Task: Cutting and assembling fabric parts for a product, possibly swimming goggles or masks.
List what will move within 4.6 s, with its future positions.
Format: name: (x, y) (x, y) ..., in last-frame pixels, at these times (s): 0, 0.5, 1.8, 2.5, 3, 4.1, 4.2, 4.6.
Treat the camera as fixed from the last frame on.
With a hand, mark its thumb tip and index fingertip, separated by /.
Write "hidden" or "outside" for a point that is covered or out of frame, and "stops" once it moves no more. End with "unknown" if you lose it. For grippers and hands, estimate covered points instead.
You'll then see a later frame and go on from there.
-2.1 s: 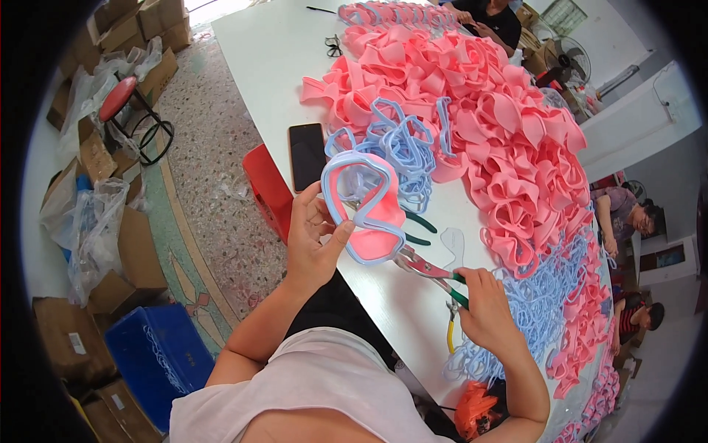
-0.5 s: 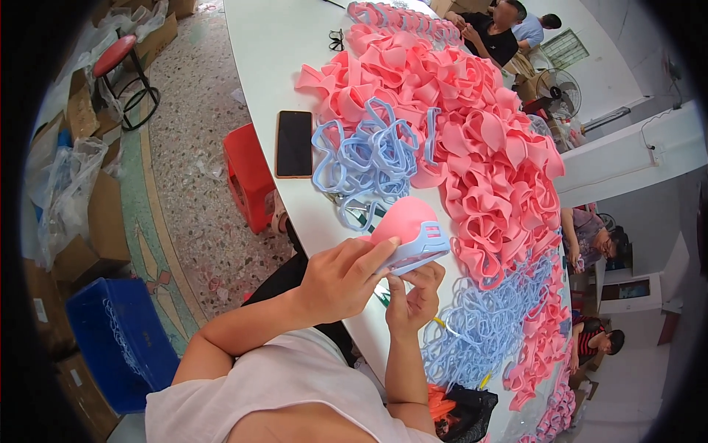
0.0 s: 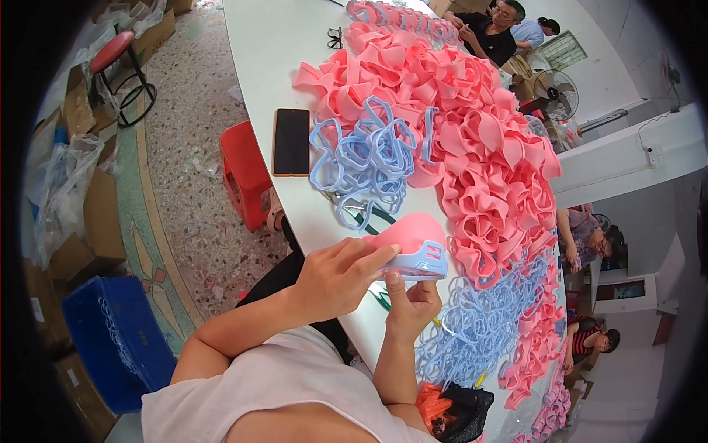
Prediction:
pink and light blue swim goggles: (410, 247) (410, 264) (412, 273) (398, 243) (397, 242) (405, 276) (402, 265) (353, 261)
left hand: (377, 270)/(389, 244) (370, 278)/(384, 265) (366, 284)/(382, 277) (372, 273)/(378, 252) (370, 273)/(371, 248) (373, 295)/(385, 287) (373, 289)/(383, 272) (342, 249)/(350, 217)
right hand: (386, 271)/(406, 256) (383, 285)/(409, 270) (382, 291)/(410, 277) (379, 275)/(398, 264) (376, 274)/(401, 261) (385, 299)/(432, 277) (387, 294)/(434, 274) (396, 278)/(414, 254)

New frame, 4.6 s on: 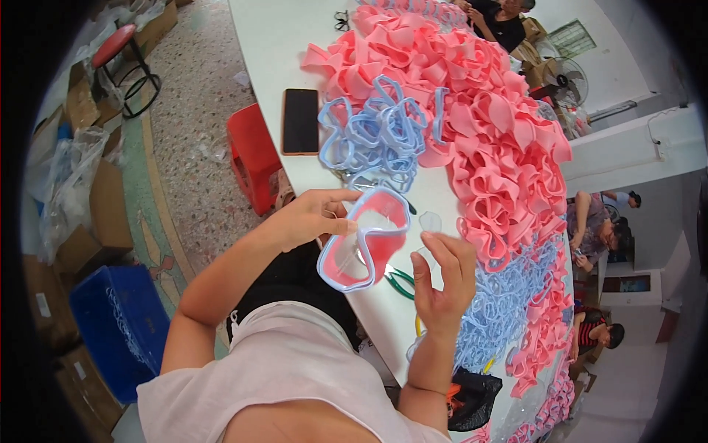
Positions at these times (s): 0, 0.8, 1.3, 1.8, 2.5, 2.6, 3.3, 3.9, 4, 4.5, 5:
pink and light blue swim goggles: (364, 238) (364, 253) (378, 246) (381, 240) (383, 235) (383, 234) (379, 230) stops
left hand: (353, 226)/(361, 194) (358, 266)/(360, 229) (374, 253)/(379, 229) (377, 247)/(386, 223) (379, 244)/(389, 220) (378, 243)/(388, 219) (375, 239)/(384, 214) (379, 236)/(386, 212) stops
right hand: (409, 254)/(427, 230) (376, 251)/(381, 237) (384, 242)/(390, 235) (387, 233)/(397, 230) (392, 227)/(396, 223) (392, 227)/(395, 223) (392, 224)/(393, 217) (397, 223)/(396, 215) (396, 224)/(395, 217) (398, 221)/(398, 218) (400, 230)/(399, 216)

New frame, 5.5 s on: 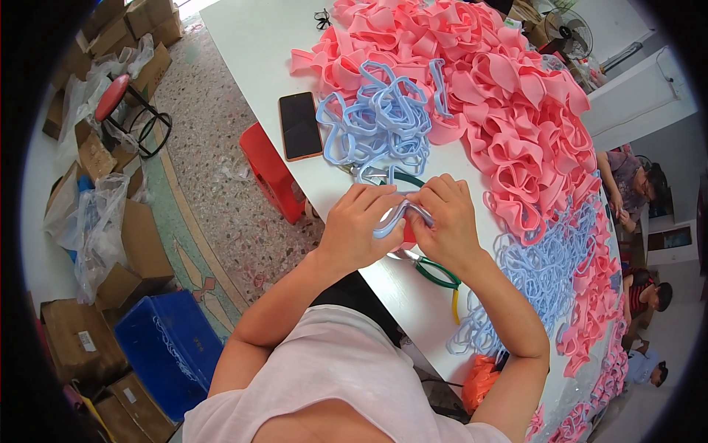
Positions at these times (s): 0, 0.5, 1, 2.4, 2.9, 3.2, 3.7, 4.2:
pink and light blue swim goggles: (400, 217) (405, 224) (408, 220) (417, 223) (420, 226) (416, 223) (416, 216) (424, 217)
left hand: (394, 225)/(398, 198) (400, 225)/(406, 203) (394, 224)/(402, 198) (401, 224)/(417, 195) (407, 228)/(420, 204) (410, 223)/(416, 204) (410, 214)/(418, 191) (411, 218)/(421, 196)
right hand: (416, 214)/(414, 204) (418, 216)/(419, 209) (417, 226)/(419, 193) (426, 219)/(438, 215) (428, 224)/(437, 218) (424, 225)/(443, 215) (430, 215)/(446, 205) (435, 223)/(450, 206)

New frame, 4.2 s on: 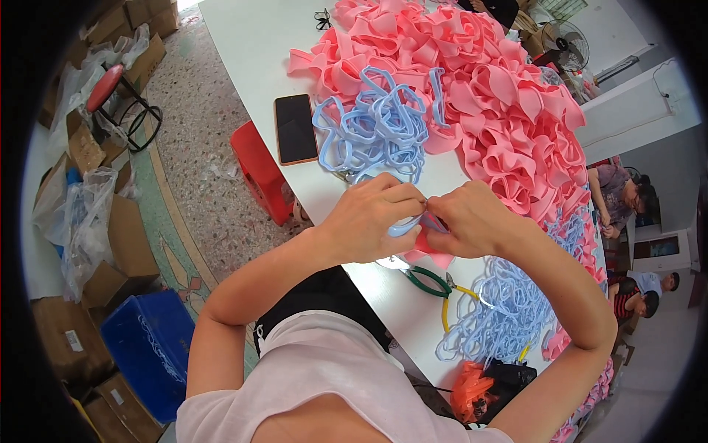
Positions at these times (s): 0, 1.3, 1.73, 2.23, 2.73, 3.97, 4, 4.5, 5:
pink and light blue swim goggles: (420, 229) (417, 217) (394, 207) (413, 209) (409, 210) (381, 263) (380, 263) (384, 271) (354, 323)
left hand: (408, 230)/(419, 210) (402, 225)/(399, 172) (394, 222)/(395, 178) (405, 250)/(398, 198) (401, 244)/(383, 174) (365, 266)/(373, 250) (365, 269)/(373, 253) (372, 298)/(379, 282) (341, 343)/(349, 336)
right hand: (431, 236)/(446, 219) (440, 219)/(455, 219) (435, 217)/(436, 202) (402, 241)/(408, 218) (398, 245)/(409, 219) (382, 289)/(397, 258) (382, 289)/(396, 260) (376, 301)/(392, 277) (353, 348)/(359, 328)

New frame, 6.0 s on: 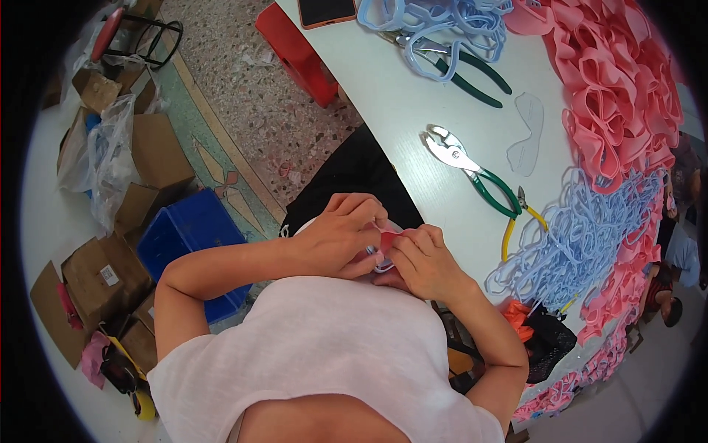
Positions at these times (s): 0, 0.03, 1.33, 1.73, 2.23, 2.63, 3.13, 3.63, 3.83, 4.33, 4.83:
pink and light blue swim goggles: (385, 245) (384, 245) (381, 249) (385, 250) (388, 254) (389, 250) (396, 218) (386, 157) (389, 152) (395, 152) (396, 151)
left hand: (376, 263)/(371, 246) (375, 261)/(370, 245) (373, 250)/(389, 230) (377, 249)/(393, 234) (385, 254)/(398, 239) (387, 249)/(401, 235) (400, 218)/(404, 174) (400, 176)/(351, 93) (386, 142)/(351, 88) (401, 154)/(356, 76) (402, 172)/(365, 79)
right hand: (380, 277)/(388, 247) (379, 277)/(387, 248) (373, 267)/(386, 243) (369, 264)/(388, 242) (374, 267)/(388, 247) (376, 267)/(390, 248) (393, 242)/(411, 226) (402, 170)/(411, 168) (450, 146)/(408, 154) (444, 164)/(419, 160) (403, 178)/(418, 163)

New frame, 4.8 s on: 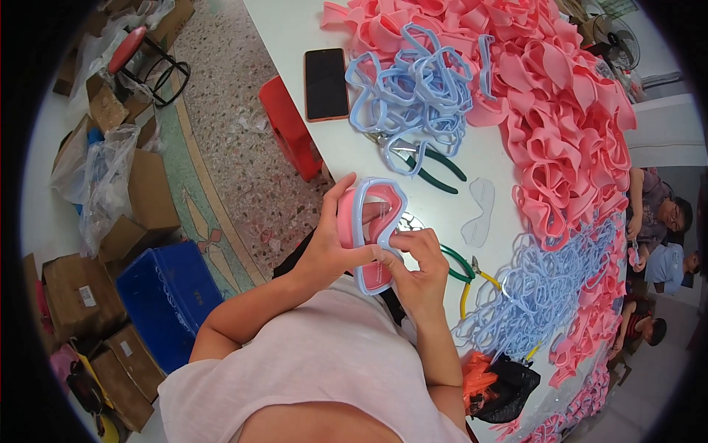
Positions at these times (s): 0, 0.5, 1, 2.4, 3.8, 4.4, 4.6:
pink and light blue swim goggles: (373, 233) (375, 237) (370, 284) (398, 239) (386, 253) (386, 231) (386, 245)
left hand: (377, 248)/(354, 176) (370, 250)/(364, 179) (364, 290)/(400, 237) (349, 227)/(361, 196) (388, 221)/(398, 204) (376, 225)/(382, 208) (386, 238)/(389, 221)
right hand: (377, 253)/(388, 242) (379, 257)/(393, 253) (403, 249)/(397, 224) (448, 251)/(448, 244) (401, 222)/(405, 214) (426, 227)/(439, 207) (407, 240)/(410, 214)

